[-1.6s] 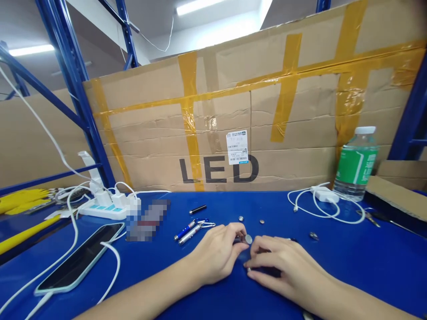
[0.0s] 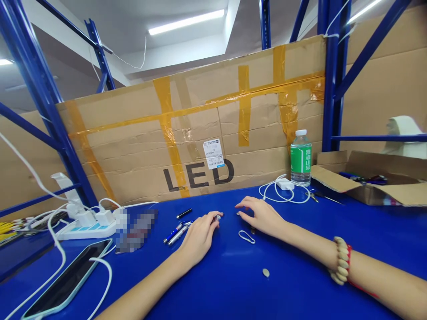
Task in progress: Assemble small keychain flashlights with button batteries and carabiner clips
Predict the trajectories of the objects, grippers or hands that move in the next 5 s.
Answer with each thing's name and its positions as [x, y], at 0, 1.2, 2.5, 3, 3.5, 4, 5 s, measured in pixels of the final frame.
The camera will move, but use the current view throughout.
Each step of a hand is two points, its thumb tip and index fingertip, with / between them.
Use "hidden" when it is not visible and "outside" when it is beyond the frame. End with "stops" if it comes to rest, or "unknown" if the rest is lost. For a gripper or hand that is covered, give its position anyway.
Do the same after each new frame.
small metal flashlight body: [218, 218] [229, 217] hidden hidden hidden [232, 217] [228, 216]
left hand: [216, 221]/[221, 216] [231, 221]/[232, 219] [238, 227]/[241, 225] [239, 227]/[239, 225] [236, 224]/[237, 222] [233, 220]/[235, 218] [230, 219]/[230, 218]
right hand: [241, 212]/[235, 210] [232, 213]/[229, 212] [237, 215]/[253, 226] [238, 221]/[245, 229] [235, 218]/[237, 224] [237, 226]/[237, 230] [234, 230]/[231, 231]

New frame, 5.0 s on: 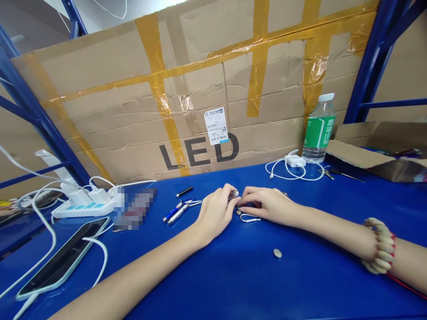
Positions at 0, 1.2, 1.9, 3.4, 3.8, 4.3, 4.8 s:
small metal flashlight body: [234, 194] [233, 193] [227, 189] [236, 198] [242, 193] [249, 199] [253, 208]
silver flashlight end cap: [286, 194] [286, 194] [286, 194] [258, 183] [252, 188] [253, 197] [258, 207]
left hand: [237, 197]/[236, 196] [237, 196]/[239, 191] [231, 190]/[232, 193] [238, 197]/[240, 199] [243, 194]/[249, 196] [250, 200]/[252, 202] [252, 208]/[251, 210]
right hand: [241, 209]/[236, 209] [242, 192]/[239, 193] [264, 182]/[272, 183] [254, 187]/[252, 185] [254, 188]/[249, 190] [254, 197]/[254, 198] [254, 210]/[259, 214]

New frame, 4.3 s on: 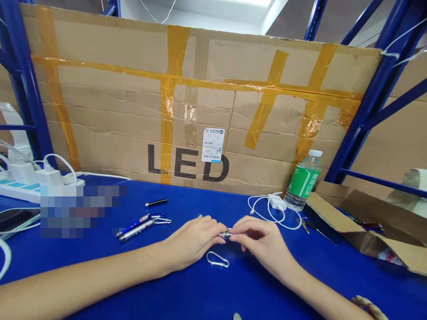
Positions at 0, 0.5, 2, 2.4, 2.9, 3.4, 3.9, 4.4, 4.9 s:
small metal flashlight body: [222, 235] [224, 247] [224, 233] [222, 234] [223, 240] [222, 239] [222, 235] [223, 234] [225, 239]
silver flashlight end cap: [228, 235] [229, 248] [227, 234] [227, 235] [228, 241] [226, 240] [224, 235] [225, 234] [230, 239]
left hand: [224, 236]/[225, 238] [223, 248]/[221, 249] [218, 234]/[222, 235] [220, 239]/[223, 240] [219, 243]/[225, 245] [218, 239]/[227, 238] [218, 237]/[224, 232] [220, 237]/[227, 229] [222, 244]/[232, 235]
right hand: [229, 236]/[229, 236] [224, 250]/[229, 256] [229, 237]/[226, 231] [235, 234]/[229, 236] [232, 239]/[230, 246] [224, 237]/[232, 245] [224, 234]/[229, 241] [224, 232]/[230, 244] [225, 238]/[238, 247]

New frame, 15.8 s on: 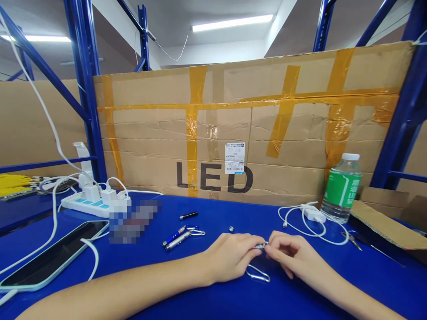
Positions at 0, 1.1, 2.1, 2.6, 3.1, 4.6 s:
small metal flashlight body: [260, 246] [257, 244] [253, 239] [253, 243] stops
silver flashlight end cap: [265, 245] [262, 245] [257, 241] stops
silver carabiner clip: [258, 273] [258, 273] [258, 273] [258, 273] [258, 282] [257, 283]
left hand: [258, 251]/[266, 248] [255, 246]/[263, 246] [255, 243]/[259, 242] [256, 245]/[258, 246] [255, 246]/[255, 248] [253, 245]/[254, 247]
right hand: [261, 250]/[274, 265] [262, 249]/[262, 251] [264, 260]/[258, 262] [267, 275]/[250, 269] [264, 278]/[247, 271] [261, 282]/[255, 279]

